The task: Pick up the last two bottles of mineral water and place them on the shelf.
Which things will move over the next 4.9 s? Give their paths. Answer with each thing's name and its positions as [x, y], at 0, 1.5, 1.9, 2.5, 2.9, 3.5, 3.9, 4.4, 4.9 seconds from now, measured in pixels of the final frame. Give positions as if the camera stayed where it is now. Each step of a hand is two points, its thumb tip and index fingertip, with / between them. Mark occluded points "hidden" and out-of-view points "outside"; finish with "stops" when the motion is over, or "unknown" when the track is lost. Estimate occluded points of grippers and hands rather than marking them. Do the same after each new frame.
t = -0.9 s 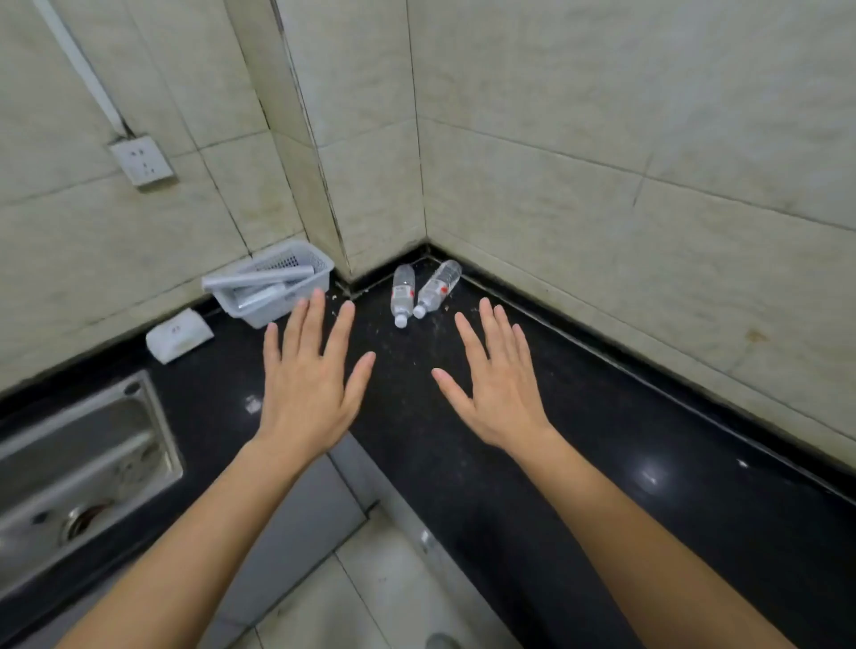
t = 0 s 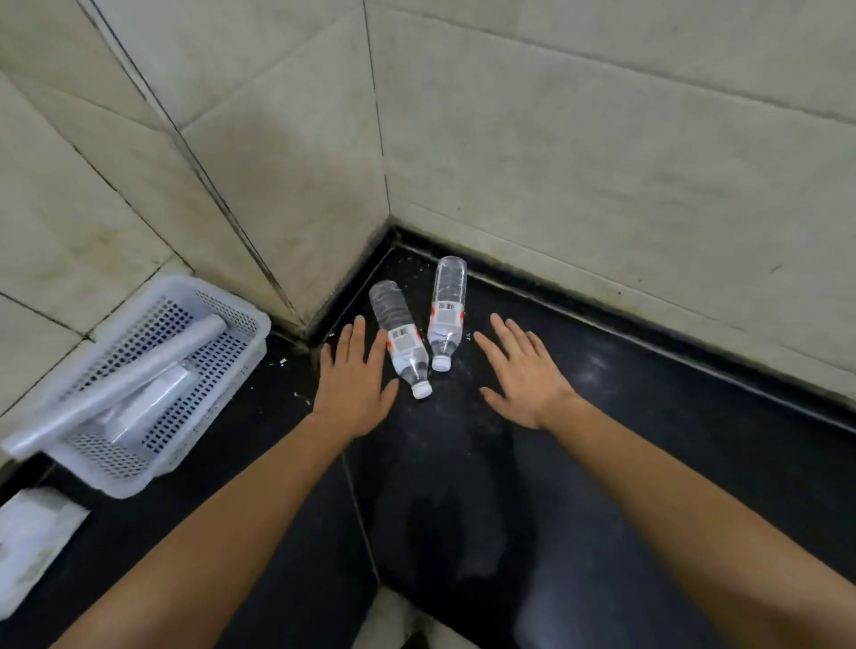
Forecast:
clear water bottle with white cap: [400, 336] [390, 422] [507, 445] outside hidden hidden hidden hidden hidden
clear water bottle with white cap: [447, 310] [513, 433] [643, 489] hidden hidden hidden hidden hidden hidden
left hand: [393, 379]/[377, 329] [440, 445]/[405, 414] [541, 411]/[528, 414] unknown
right hand: [482, 385]/[481, 327] [482, 432]/[509, 408] [619, 463]/[662, 458] unknown

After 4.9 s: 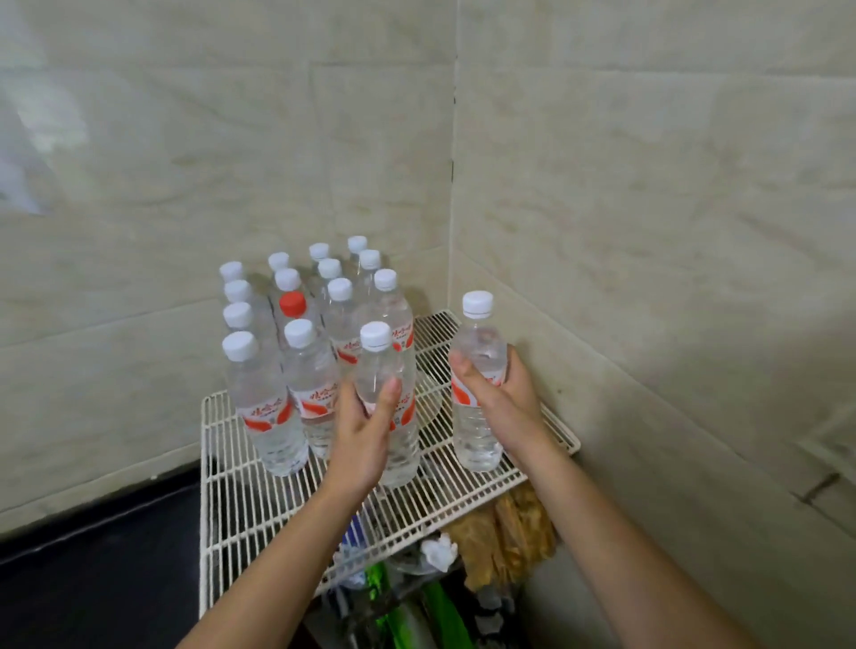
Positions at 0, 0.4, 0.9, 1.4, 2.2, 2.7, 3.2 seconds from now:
clear water bottle with white cap: [388, 407] [385, 409] [399, 419] [392, 393] [371, 374] stops
clear water bottle with white cap: [477, 384] [468, 387] [469, 398] [474, 399] [419, 363] [413, 358] [413, 359]
left hand: [397, 374]/[378, 352] [394, 382]/[355, 343] [397, 356]/[382, 326] [396, 327]/[382, 305] [370, 318]/[346, 297] [371, 332]/[348, 299] [374, 330]/[350, 293]
right hand: [450, 355]/[464, 345] [456, 377]/[456, 348] [442, 318]/[448, 333] [427, 329]/[465, 337] [413, 313]/[399, 307] [404, 326]/[402, 301] [406, 321]/[385, 287]

